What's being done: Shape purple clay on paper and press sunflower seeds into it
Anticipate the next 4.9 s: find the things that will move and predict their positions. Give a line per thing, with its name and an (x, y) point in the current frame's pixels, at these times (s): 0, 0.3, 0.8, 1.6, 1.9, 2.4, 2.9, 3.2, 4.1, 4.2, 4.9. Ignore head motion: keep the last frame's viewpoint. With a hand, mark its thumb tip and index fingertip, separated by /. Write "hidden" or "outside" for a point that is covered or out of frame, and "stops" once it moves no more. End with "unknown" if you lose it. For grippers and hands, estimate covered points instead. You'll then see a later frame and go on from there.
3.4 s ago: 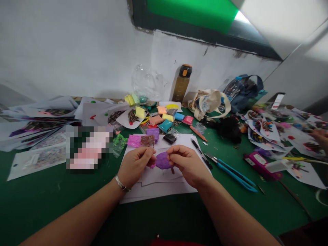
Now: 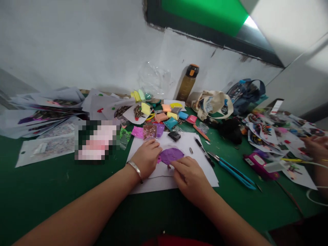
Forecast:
right hand: (176, 170)/(168, 166) (176, 175)/(167, 170) (177, 176)/(168, 171) (180, 171)/(168, 165) (181, 171)/(169, 164) (192, 169)/(179, 161) (187, 171)/(178, 163) (188, 172)/(178, 162) (180, 174)/(177, 163) (180, 174)/(177, 163) (181, 175)/(177, 167)

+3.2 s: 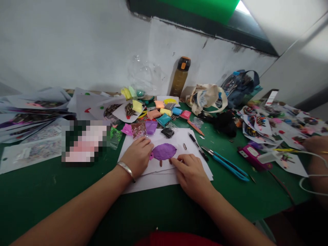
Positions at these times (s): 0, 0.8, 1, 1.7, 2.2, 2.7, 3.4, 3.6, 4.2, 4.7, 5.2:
right hand: (180, 169)/(171, 160) (173, 171)/(169, 161) (172, 171)/(170, 160) (174, 173)/(170, 165) (165, 178)/(161, 163) (162, 177)/(160, 163) (162, 178)/(159, 163) (162, 178)/(160, 163) (159, 177)/(159, 162) (161, 176)/(163, 161) (162, 174)/(162, 158)

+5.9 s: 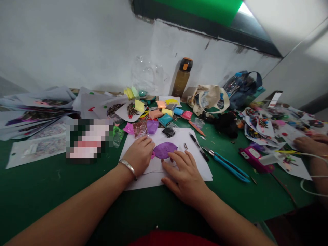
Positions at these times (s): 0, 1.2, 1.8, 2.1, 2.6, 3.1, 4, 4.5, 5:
striped sunflower seed: (186, 146) (186, 146) (185, 145) (185, 145) (178, 152) (177, 156) (172, 158) (174, 157) (175, 160)
right hand: (164, 177)/(162, 164) (171, 170)/(169, 159) (188, 146)/(187, 148) (188, 146)/(186, 150) (179, 156)/(175, 152) (180, 158)/(177, 159) (176, 160)/(174, 163) (177, 159)/(174, 163) (178, 162)/(174, 165)

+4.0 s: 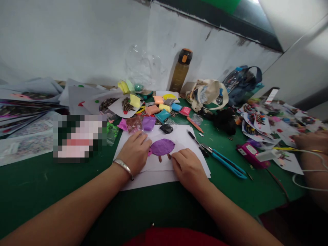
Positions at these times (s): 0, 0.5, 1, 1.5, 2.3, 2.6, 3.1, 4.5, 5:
right hand: (174, 158)/(172, 162) (174, 158)/(171, 161) (175, 160)/(172, 164) (175, 161)/(171, 163) (172, 160)/(168, 161) (172, 159)/(168, 161) (172, 158)/(169, 162) (173, 161)/(169, 163) (170, 160)/(164, 159)

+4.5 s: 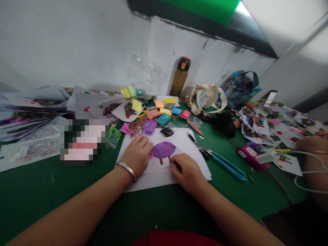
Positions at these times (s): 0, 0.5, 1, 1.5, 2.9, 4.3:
striped sunflower seed: (171, 162) (167, 161) (165, 161) stops
left hand: (149, 151)/(154, 148) (149, 151)/(154, 148) (148, 149)/(154, 147) (162, 164)/(162, 156) (162, 162)/(161, 150) (163, 165)/(160, 150)
right hand: (175, 164)/(171, 166) (171, 162)/(166, 162) (170, 163)/(166, 165) (168, 162)/(168, 167) stops

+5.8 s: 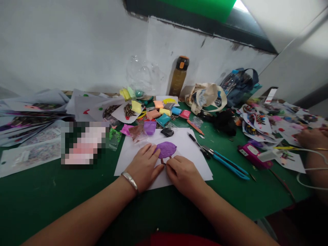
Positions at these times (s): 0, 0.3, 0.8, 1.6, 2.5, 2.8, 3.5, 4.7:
striped sunflower seed: (166, 163) (167, 162) (166, 159) (165, 160) (161, 158) (160, 158) (162, 158) (163, 157)
left hand: (163, 164)/(162, 151) (163, 165)/(161, 151) (161, 161)/(163, 150) (157, 153)/(159, 150) (155, 162)/(160, 151) (156, 162)/(160, 152) (156, 162)/(161, 153) (159, 166)/(162, 157)
right hand: (168, 165)/(170, 171) (170, 163)/(170, 169) (170, 161)/(166, 161) (168, 162)/(171, 172) (163, 161)/(165, 166) (163, 161)/(165, 165) (164, 162)/(165, 166) (166, 159)/(168, 165)

